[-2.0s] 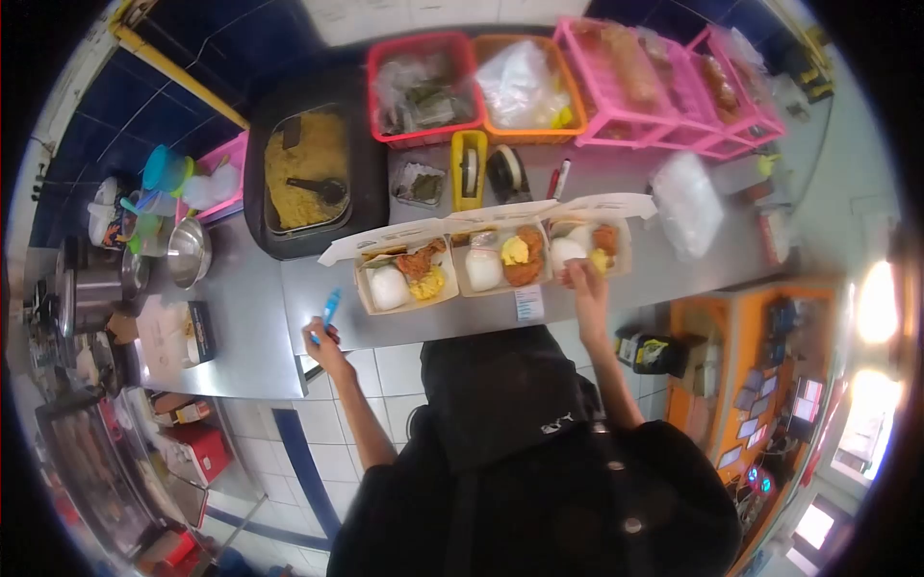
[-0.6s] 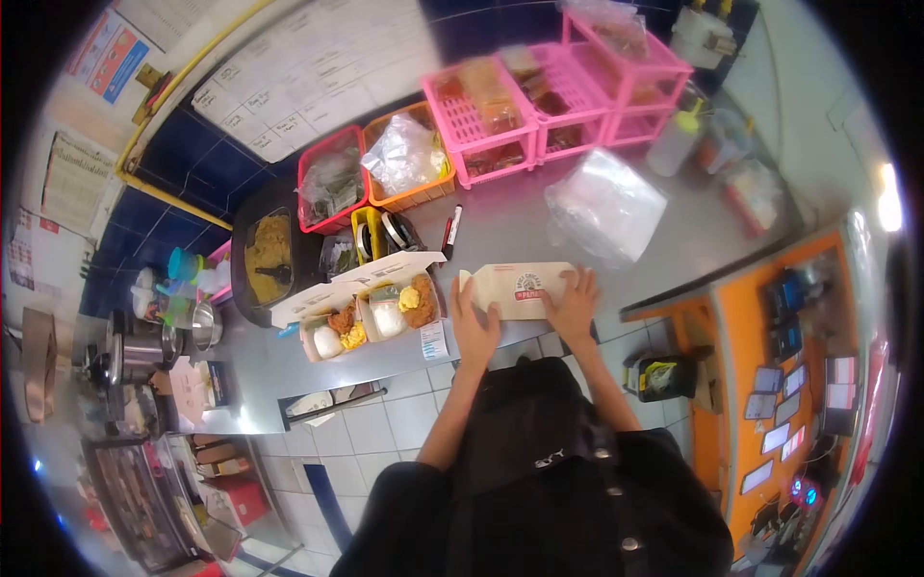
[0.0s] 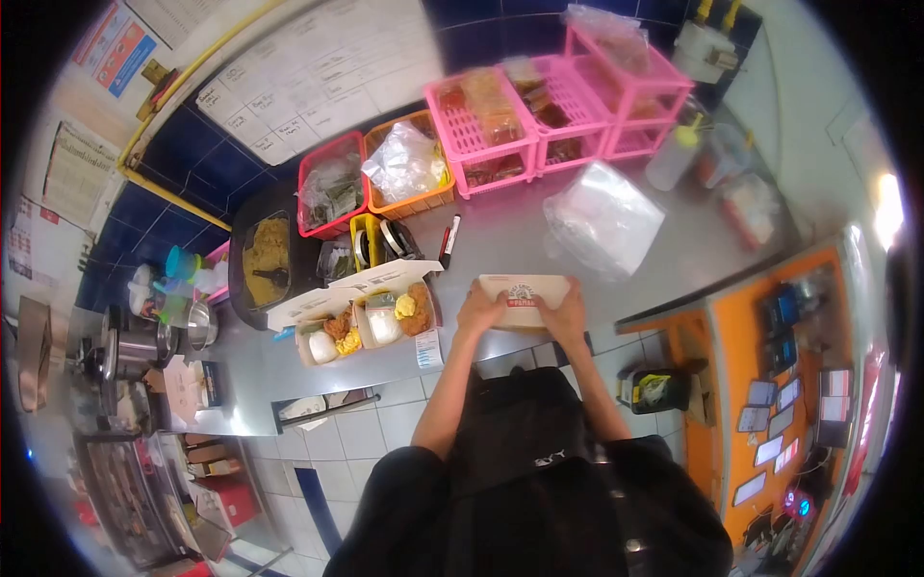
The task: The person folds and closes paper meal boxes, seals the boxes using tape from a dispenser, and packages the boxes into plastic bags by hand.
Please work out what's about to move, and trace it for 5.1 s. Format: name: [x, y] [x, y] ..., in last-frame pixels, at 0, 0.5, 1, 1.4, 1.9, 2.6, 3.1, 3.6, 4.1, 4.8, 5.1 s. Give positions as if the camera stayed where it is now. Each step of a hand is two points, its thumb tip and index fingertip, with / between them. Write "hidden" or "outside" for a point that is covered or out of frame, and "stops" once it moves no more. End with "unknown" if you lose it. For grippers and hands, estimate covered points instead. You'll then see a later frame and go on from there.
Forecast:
left hand: [505, 294]/[478, 281] [502, 292]/[474, 286] [513, 321]/[500, 284] [499, 337]/[511, 294] [497, 329]/[510, 298] [493, 328]/[513, 304] [496, 327]/[516, 305] [500, 330]/[514, 308] [508, 327]/[517, 303] [374, 237]/[358, 227] [380, 236]/[351, 226]
right hand: [536, 297]/[570, 276] [542, 295]/[570, 281] [535, 344]/[540, 298] [528, 338]/[521, 293] [526, 345]/[521, 294] [529, 322]/[535, 295] [563, 332]/[568, 316] [563, 338]/[562, 328] [537, 329]/[532, 312] [536, 329]/[529, 314] [538, 331]/[525, 311]

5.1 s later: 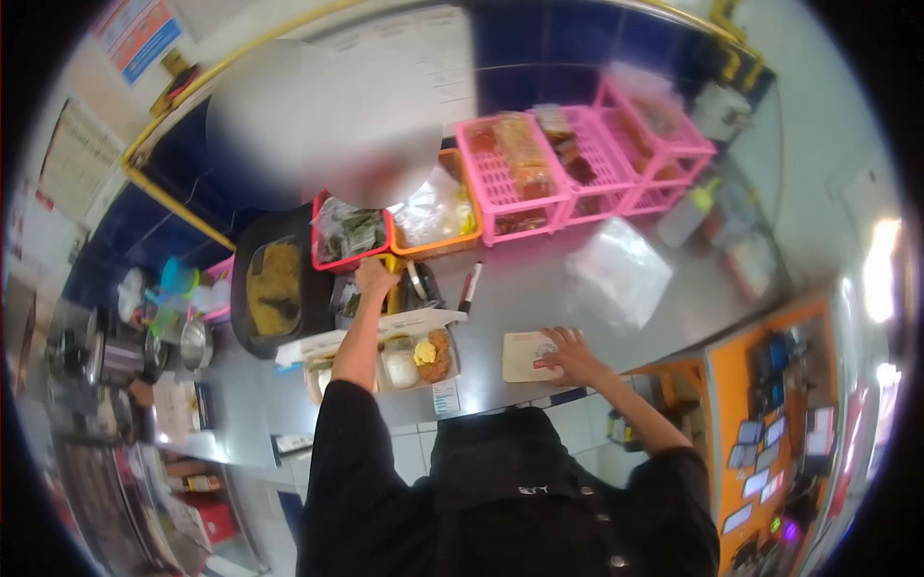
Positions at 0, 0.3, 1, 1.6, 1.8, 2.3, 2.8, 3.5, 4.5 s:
paper meal box: [539, 356] [538, 355] [547, 364] [550, 361] [557, 365] [554, 362] [551, 361] [552, 361] [548, 354]
yellow tape dispenser: [387, 283] [374, 285] [548, 282] [568, 283] [568, 275] [559, 281] [536, 277] stops
left hand: [400, 277]/[370, 263] [380, 282]/[340, 263] [561, 269]/[541, 229] [576, 300]/[550, 256] [583, 310]/[557, 270] [567, 275]/[551, 243] [505, 285]/[512, 287] [527, 312]/[527, 320] [543, 381]/[544, 376]
right hand: [556, 382]/[544, 363] [555, 384]/[550, 367] [554, 391]/[551, 372] [557, 391]/[555, 371] [553, 392]/[549, 371] [554, 396]/[551, 374] [550, 390]/[552, 374] [557, 394]/[558, 376] [554, 386]/[561, 373]

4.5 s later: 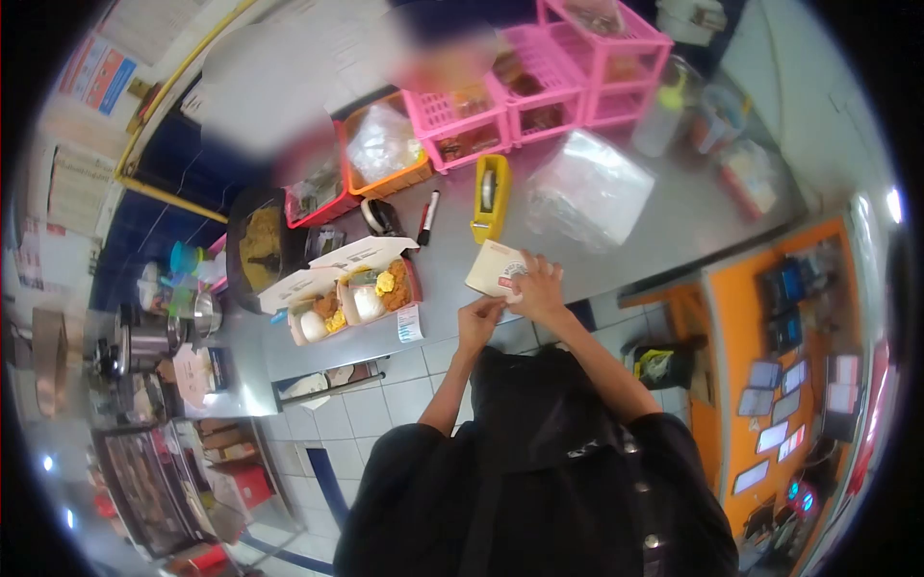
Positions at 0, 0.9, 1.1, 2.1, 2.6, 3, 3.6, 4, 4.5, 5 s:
paper meal box: [505, 274] [525, 275] stops
paper meal box: [377, 290] [377, 290] [376, 289] [396, 289] [389, 290] [391, 291] [394, 293] stops
paper meal box: [316, 314] [308, 317] [314, 317] [288, 333] stops
left hand: [501, 303]/[502, 298] [323, 330]/[348, 336] [318, 339]/[336, 341] [352, 288]/[334, 287] [355, 287]/[343, 289] [366, 291]/[341, 287] [373, 324]/[368, 292] [364, 320]/[358, 302] [359, 318]/[362, 296] [359, 319]/[367, 296]
right hand: [513, 308]/[519, 293] [362, 261]/[358, 239] [341, 258]/[334, 247] [387, 278]/[399, 256] [386, 283]/[405, 254] [392, 282]/[409, 254] [395, 313]/[372, 283] [388, 316]/[370, 285] [387, 308]/[373, 293] [407, 303]/[402, 292]

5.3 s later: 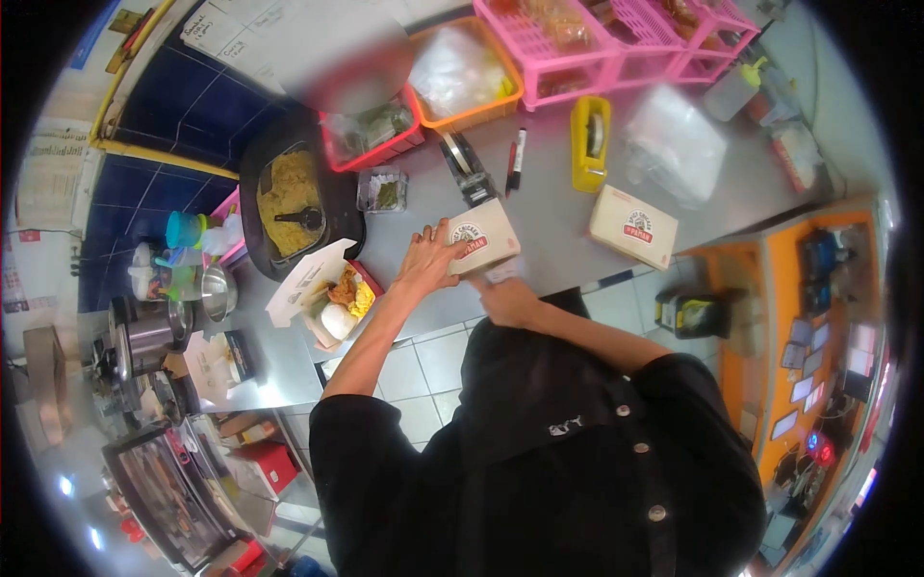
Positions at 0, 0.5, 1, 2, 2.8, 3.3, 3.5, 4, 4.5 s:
left hand: [452, 279]/[460, 249] [451, 281]/[460, 256] [464, 277]/[461, 256] [479, 190]/[481, 193] [474, 251]/[470, 248] [474, 271]/[469, 265] [474, 277]/[468, 265] [331, 354]/[321, 355] [322, 349]/[321, 343]
right hand: [486, 298]/[478, 272] [518, 277]/[506, 255] [503, 259]/[495, 245] [487, 268]/[479, 250] [485, 267]/[478, 255] [487, 268]/[480, 256] [486, 269]/[479, 258] [346, 282]/[339, 270] [296, 308]/[292, 307]

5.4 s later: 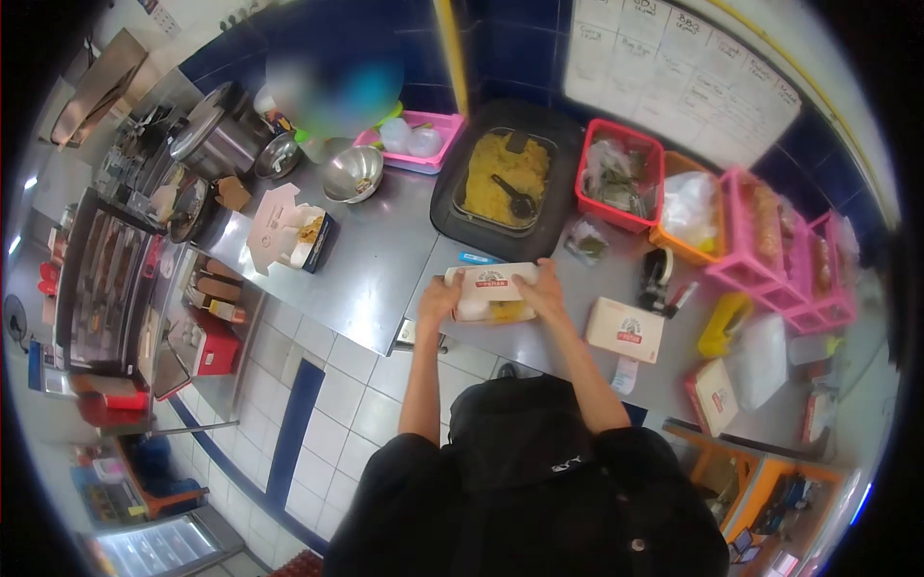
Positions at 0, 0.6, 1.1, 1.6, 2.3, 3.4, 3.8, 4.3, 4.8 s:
paper meal box: [494, 291] [492, 294] [494, 293] [496, 294] [505, 295] [526, 334] [530, 335] [540, 341] [543, 340]
left hand: [458, 267]/[437, 277] [470, 291]/[447, 276] [477, 324]/[484, 282] [479, 327]/[483, 284] [474, 327]/[481, 306] [722, 333]/[718, 331] [730, 332]/[724, 332] [716, 352]/[710, 349] [692, 366]/[689, 366]
right hand: [514, 277]/[541, 259] [517, 290]/[535, 273] [508, 321]/[498, 283] [499, 328]/[490, 295] [535, 313]/[533, 297] [531, 346]/[543, 328] [530, 351]/[537, 335] [532, 356]/[539, 338] [538, 374]/[541, 347]

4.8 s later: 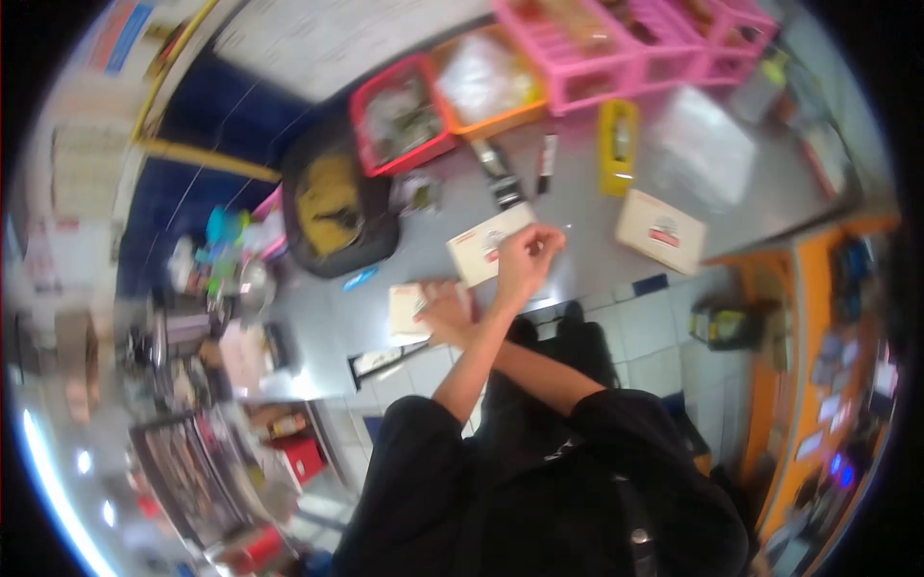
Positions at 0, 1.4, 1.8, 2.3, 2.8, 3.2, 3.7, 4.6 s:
paper meal box: [661, 232] [661, 232] [661, 232] [660, 232] [647, 228] stops
paper meal box: [426, 310] [418, 303] [410, 293] stops
left hand: [557, 241]/[555, 242] [421, 329]/[417, 314] [419, 335]/[409, 326] [565, 302]/[566, 289] [638, 252]/[650, 228] [650, 253]/[654, 246] [659, 257]/[663, 242] [627, 154]/[625, 162]
right hand: [435, 343]/[422, 320] [432, 333]/[424, 308] [424, 321]/[410, 297] [639, 286]/[644, 273] [666, 267]/[675, 258] [667, 266]/[667, 247] [664, 263]/[667, 242] [672, 269]/[683, 261]

